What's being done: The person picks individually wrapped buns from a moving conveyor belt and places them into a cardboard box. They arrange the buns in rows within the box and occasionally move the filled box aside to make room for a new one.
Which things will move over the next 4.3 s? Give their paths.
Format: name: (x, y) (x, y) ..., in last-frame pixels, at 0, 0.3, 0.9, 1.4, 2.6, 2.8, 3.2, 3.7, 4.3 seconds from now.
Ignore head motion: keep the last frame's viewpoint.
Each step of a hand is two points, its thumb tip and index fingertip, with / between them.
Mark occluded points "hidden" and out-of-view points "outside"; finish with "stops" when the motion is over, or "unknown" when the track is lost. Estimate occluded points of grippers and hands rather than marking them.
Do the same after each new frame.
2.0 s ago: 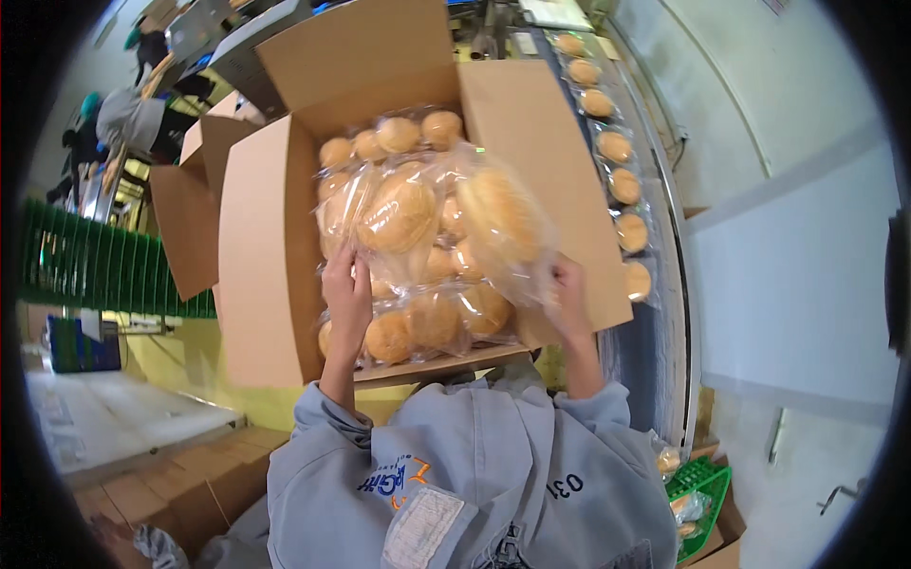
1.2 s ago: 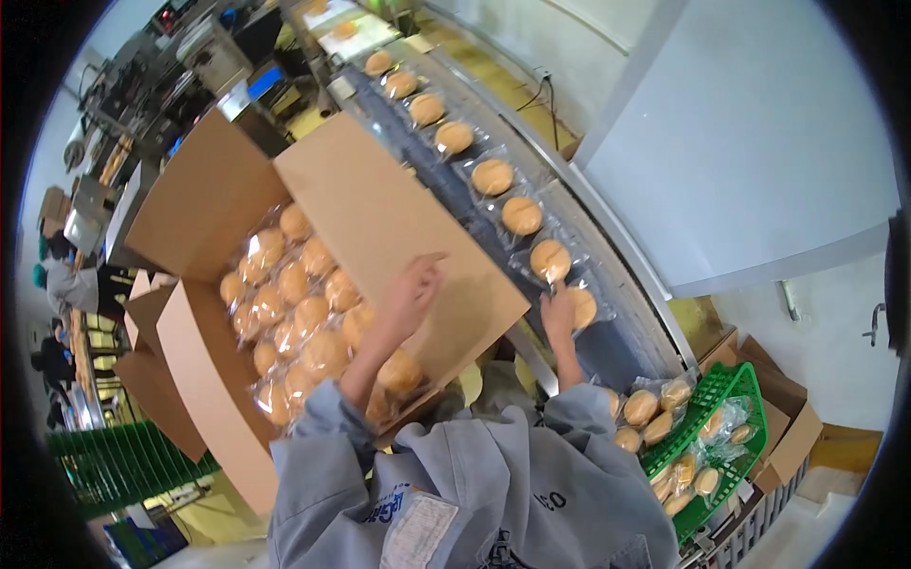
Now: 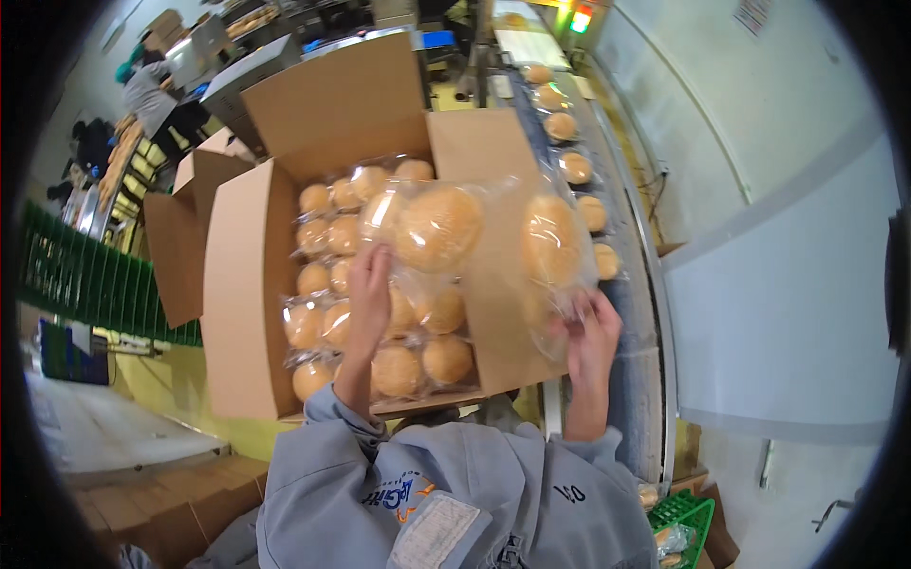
large cardboard box: (377, 263) (377, 263) (377, 263) (377, 263) (377, 263) (377, 263) (367, 287) (381, 346) (359, 264)
pair of wrapped buns: (417, 223) (312, 280) hidden hidden (354, 295) stops
pair of wrapped buns: (551, 263) (392, 258) hidden hidden (442, 279) stops
pair of wrapped buns: hidden (588, 224) (588, 224) (592, 307) (309, 230) (335, 247) stops
pair of wrapped buns: hidden hidden (579, 481) (599, 493) (398, 131) (435, 218) (416, 244) (414, 226) (414, 226)
left hand: (389, 249)/(400, 256) (318, 294)/(319, 288) (594, 316)/(604, 302) (583, 315)/(582, 311) (332, 248)/(334, 248) (326, 296)/(323, 287) (370, 454)/(386, 434) (362, 512)/(364, 488) (399, 393)/(375, 368)
right hand: (582, 295)/(573, 294) (410, 273)/(410, 270) (571, 471)/(602, 477) (580, 479)/(598, 481) (409, 167)/(415, 174) (405, 211)/(413, 204) (430, 318)/(425, 299) (464, 332)/(463, 316) (461, 343)/(476, 309)

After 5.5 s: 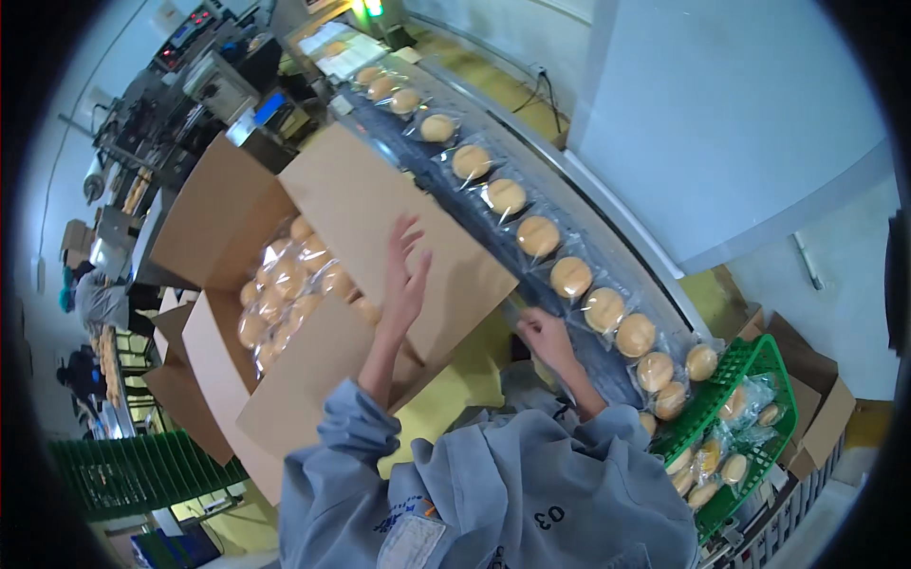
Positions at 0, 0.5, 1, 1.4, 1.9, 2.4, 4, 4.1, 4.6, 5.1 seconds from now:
large cardboard box: (313, 306) (313, 306) (313, 306) (313, 306) (282, 313) (273, 348) outside outside (428, 560) (422, 545)
pair of wrapped buns: (488, 179) (523, 229) (539, 185) (198, 250) (234, 296) hidden hidden hidden hidden hidden
pair of wrapped buns: (554, 256) (590, 297) (610, 243) (280, 193) (280, 235) hidden hidden hidden hidden hidden
left hand: (432, 256)/(410, 220) (515, 254)/(514, 242) (520, 200)/(519, 207) (217, 272)/(221, 266) (225, 335)/(214, 327) (209, 428)/(205, 416) outside outside outside (486, 540)/(490, 544)
right hand: (517, 331)/(520, 314) (561, 315)/(584, 314) (613, 253)/(607, 262) (310, 188)/(311, 197) (267, 200)/(272, 182) (306, 213)/(301, 208) (321, 523)/(323, 513) (324, 549)/(327, 540) (406, 541)/(401, 536) (418, 533)/(420, 528)

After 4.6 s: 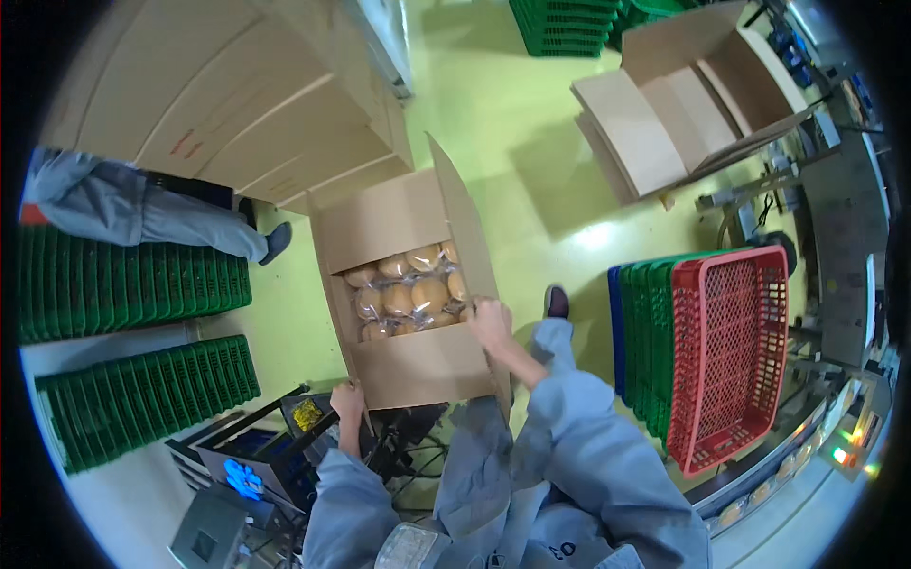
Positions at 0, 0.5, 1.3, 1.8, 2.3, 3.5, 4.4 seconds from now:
large cardboard box: (406, 292) (421, 266) (416, 234) (416, 234) (416, 234) hidden hidden
large cardboard box: (690, 107) (690, 107) (721, 112) hidden hidden (752, 417) (775, 422)
left hand: (356, 381)/(348, 384) (409, 367)/(394, 358) (623, 183)/(604, 181) (810, 170)/(783, 95) unknown
right hand: (473, 310)/(479, 296) (462, 301)/(466, 301) (737, 120)/(739, 118) unknown

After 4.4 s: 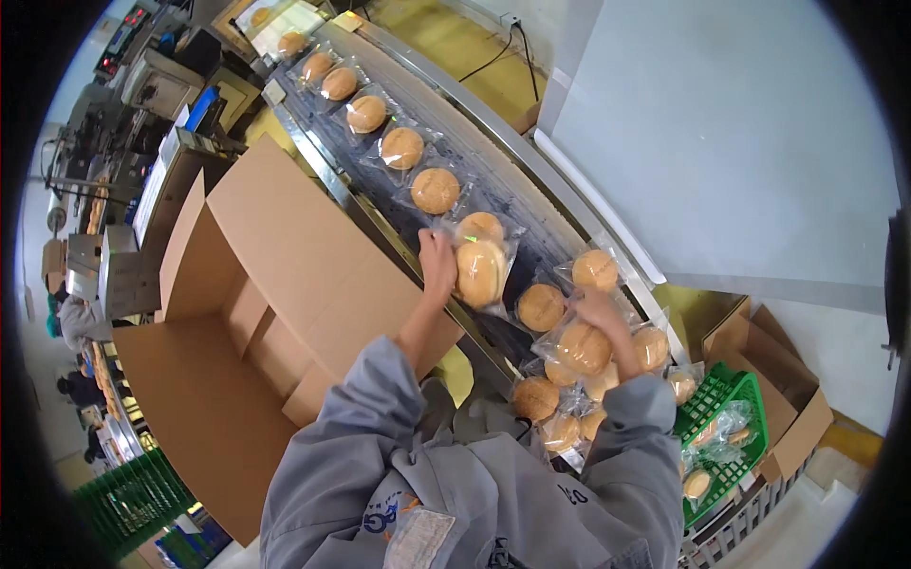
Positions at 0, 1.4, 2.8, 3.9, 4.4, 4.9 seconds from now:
pair of wrapped buns: (481, 259) (339, 436) hidden (325, 426) stops
pair of wrapped buns: (579, 349) (371, 406) (358, 395) stops
pair of wrapped buns: hidden hidden (372, 247) (289, 398) stops
pair of wrapped buns: hidden hidden (493, 268) (329, 354) stops
pair of wrapped buns: hidden hidden hidden (393, 211) (437, 210) (461, 223)
left hand: (449, 238)/(444, 239) (328, 414)/(325, 405) (314, 289)/(326, 280) (295, 333)/(294, 319) (456, 205)/(457, 196) (461, 230)/(458, 230)
right hand: (570, 296)/(574, 294) (360, 405)/(350, 387) (495, 291)/(490, 308) (538, 278)/(546, 270) (520, 327)/(540, 316) (500, 308)/(529, 308)

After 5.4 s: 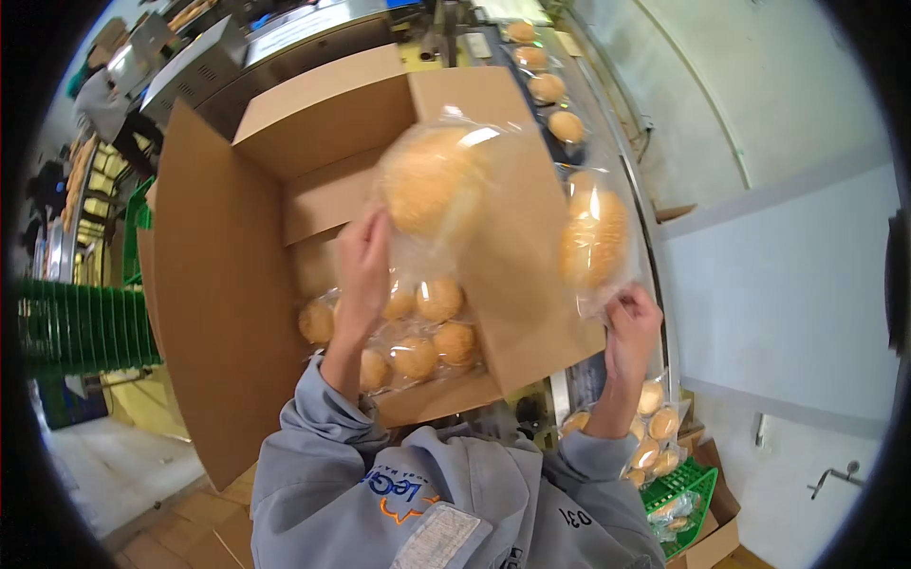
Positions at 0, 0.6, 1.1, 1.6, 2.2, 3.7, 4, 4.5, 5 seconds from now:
pair of wrapped buns: (434, 182) (334, 284) stops
pair of wrapped buns: (594, 232) (412, 260) (404, 257) stops
pair of wrapped buns: hidden hidden (638, 249) (592, 270) (646, 237) (320, 238) stops
pair of wrapped buns: hidden hidden (629, 366) (612, 379) (667, 339) (397, 213) stops
pair of wrapped buns: hidden hidden hidden hidden (601, 114) (602, 199) (596, 220) (655, 221) (296, 163)
pair of wrapped buns: hidden hidden hidden hidden hidden (613, 311) (611, 341) (642, 302) (364, 130)
left hand: (390, 214)/(400, 223) (340, 305)/(332, 303) (534, 243)/(536, 220) (571, 283)/(567, 281) (618, 227)/(610, 228) (586, 207)/(592, 194) (576, 229)/(571, 224) (621, 212)/(618, 215) (299, 180)/(307, 183)
right hand: (605, 288)/(603, 290) (411, 286)/(413, 286) (615, 367)/(623, 363) (599, 372)/(604, 381) (668, 346)/(659, 352) (608, 339)/(631, 321) (603, 347)/(609, 347) (641, 307)/(637, 313) (395, 156)/(398, 157)

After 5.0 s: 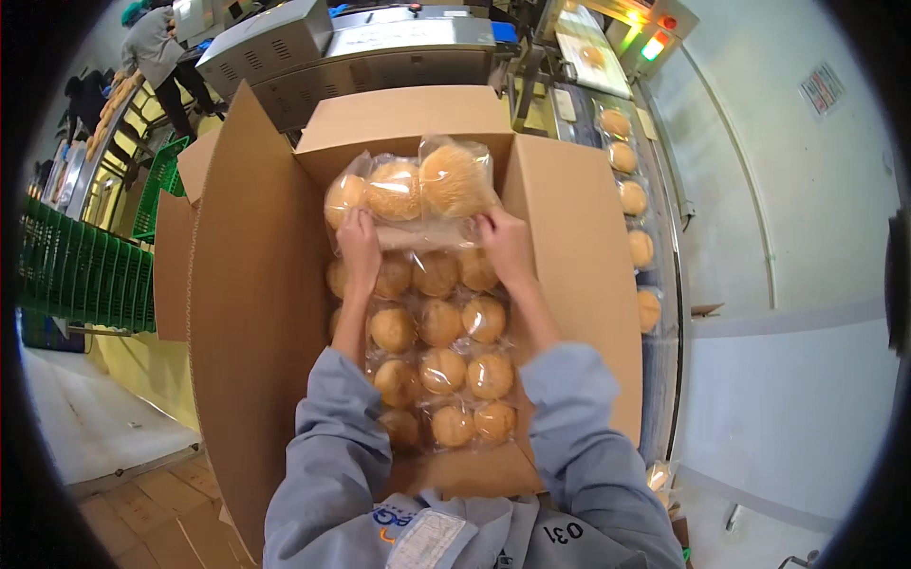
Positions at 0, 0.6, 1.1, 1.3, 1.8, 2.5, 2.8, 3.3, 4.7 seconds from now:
pair of wrapped buns: (370, 196) (366, 230) stops
pair of wrapped buns: (455, 182) (452, 224) stops
pair of wrapped buns: hidden (674, 295) (638, 366) (626, 378) (635, 401) (405, 412) (379, 447) hidden (376, 444)
pair of wrapped buns: hidden hidden (655, 478) (646, 463) (660, 464) (510, 441) (476, 443) hidden (466, 443)
pair of wrapped buns: hidden hidden hidden hidden hidden (668, 354) (668, 354) (668, 354) (355, 363)
pair of wrapped buns: hidden hidden hidden hidden hidden hidden (598, 530) (574, 512) (460, 381)
left hand: (368, 216)/(374, 219) (492, 287)/(486, 258) (614, 375)/(618, 368) (598, 380)/(595, 378) (627, 393)/(621, 389) (367, 439)/(373, 431) (363, 455)/(351, 463) (650, 391)/(648, 384) (359, 392)/(356, 388)
right hand: (484, 223)/(486, 224) (530, 385)/(529, 376) (648, 465)/(676, 468) (670, 475)/(669, 482) (660, 476)/(660, 475) (547, 456)/(549, 461) (467, 461)/(469, 457) (587, 484)/(592, 486) (459, 392)/(463, 390)

